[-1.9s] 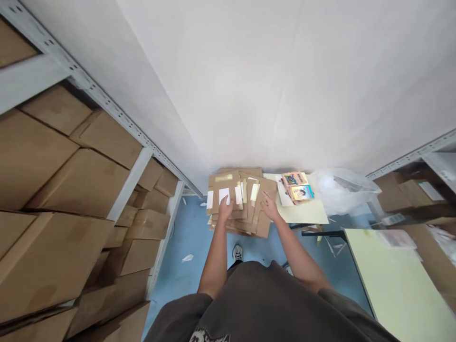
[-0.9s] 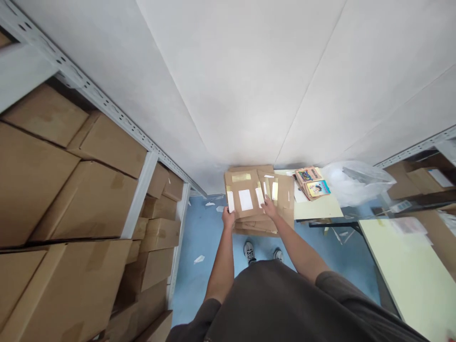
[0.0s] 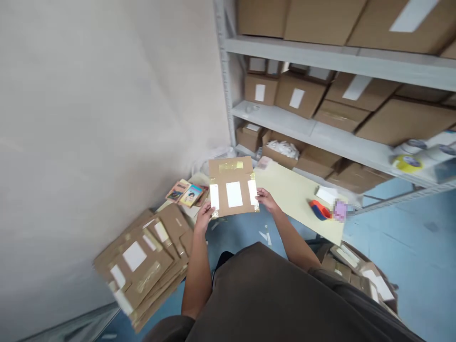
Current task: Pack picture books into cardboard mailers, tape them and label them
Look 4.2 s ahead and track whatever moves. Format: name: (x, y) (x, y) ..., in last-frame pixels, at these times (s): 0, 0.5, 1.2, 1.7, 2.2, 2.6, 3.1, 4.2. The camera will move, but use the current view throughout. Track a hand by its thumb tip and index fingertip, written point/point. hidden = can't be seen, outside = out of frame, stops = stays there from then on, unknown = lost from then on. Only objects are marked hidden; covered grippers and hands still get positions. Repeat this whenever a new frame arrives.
brown cardboard mailer with white labels: (233, 188) (279, 173) (294, 173) (292, 177) (289, 177) (289, 179) (288, 179) (284, 189)
left hand: (216, 208)/(216, 202) (260, 179)/(261, 177) (290, 178)/(288, 179) (282, 167)/(282, 160) (279, 176)/(276, 168) (278, 179)/(278, 174) (279, 175)/(274, 166) (279, 182)/(275, 177)
right hand: (255, 199)/(254, 193) (295, 188)/(295, 185) (292, 192)/(291, 190) (303, 192)/(304, 188) (304, 184)/(305, 184) (302, 184)/(302, 184) (298, 185)/(302, 184) (293, 196)/(298, 192)

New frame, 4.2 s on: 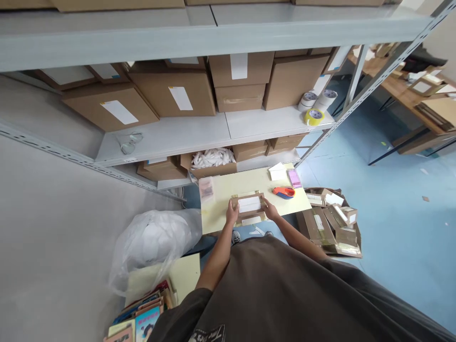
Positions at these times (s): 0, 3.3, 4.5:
orange and blue tape dispenser: (284, 193) hidden (253, 193)
left hand: (239, 203)/(232, 197) (244, 188)/(244, 192) (237, 196)/(235, 195)

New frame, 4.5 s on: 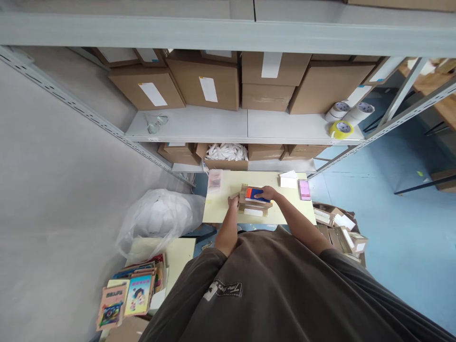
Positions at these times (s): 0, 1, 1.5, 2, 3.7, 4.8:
brown cardboard mailer with white labels: (253, 204) (258, 199) (258, 199) (258, 197) (258, 191) (258, 193)
orange and blue tape dispenser: (257, 195) (296, 199) (282, 201) (293, 202) stops
left hand: (242, 194)/(240, 193) (247, 203)/(250, 186) (247, 203)/(250, 185) (250, 202)/(249, 185) (249, 206)/(243, 191) (252, 201)/(250, 200)
right hand: (252, 199)/(259, 197) (291, 201)/(298, 199) (275, 201)/(279, 199) (278, 196)/(280, 197) (274, 210)/(271, 200) (261, 199)/(266, 184)

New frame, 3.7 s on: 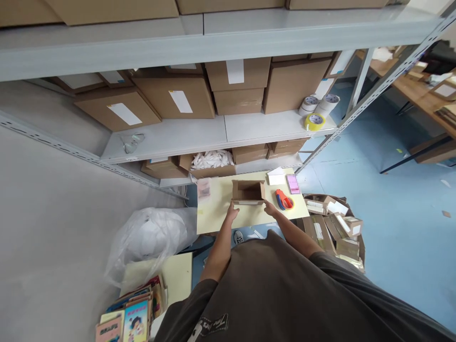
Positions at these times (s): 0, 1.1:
left hand: (242, 209)/(234, 196) (243, 205)/(241, 203)
right hand: (266, 209)/(262, 199) (252, 201)/(255, 185)

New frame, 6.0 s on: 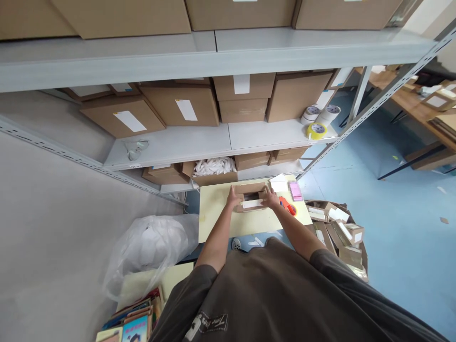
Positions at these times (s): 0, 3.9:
orange and blue tape dispenser: (287, 206) (260, 203)
left hand: (244, 200)/(234, 185) (241, 201)/(239, 199)
right hand: (261, 203)/(264, 187) (259, 204)/(264, 203)

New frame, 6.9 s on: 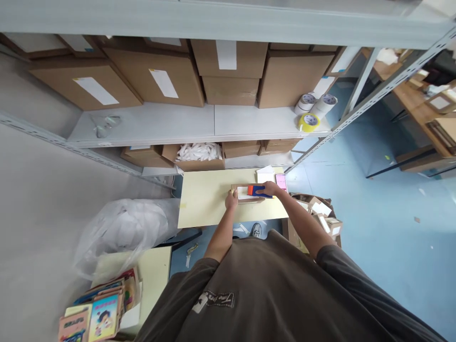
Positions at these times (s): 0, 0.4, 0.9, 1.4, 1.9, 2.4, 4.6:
brown cardboard mailer with white labels: (247, 194) (242, 192) (225, 194) (237, 194) (237, 190) (222, 193) (233, 190)
orange and blue tape dispenser: (259, 191) (279, 189) (232, 189) (244, 189) (272, 190) (227, 191) (252, 197)
left hand: (235, 190)/(232, 191) (229, 190)/(229, 192) (211, 184)/(213, 186) (227, 183)/(228, 183) (225, 183)/(228, 184) (211, 191)/(208, 190) (223, 183)/(222, 179)
right hand: (256, 195)/(262, 191) (275, 191)/(283, 191) (226, 194)/(236, 188) (236, 192)/(246, 185) (267, 192)/(275, 191) (224, 195)/(233, 191) (250, 196)/(255, 196)

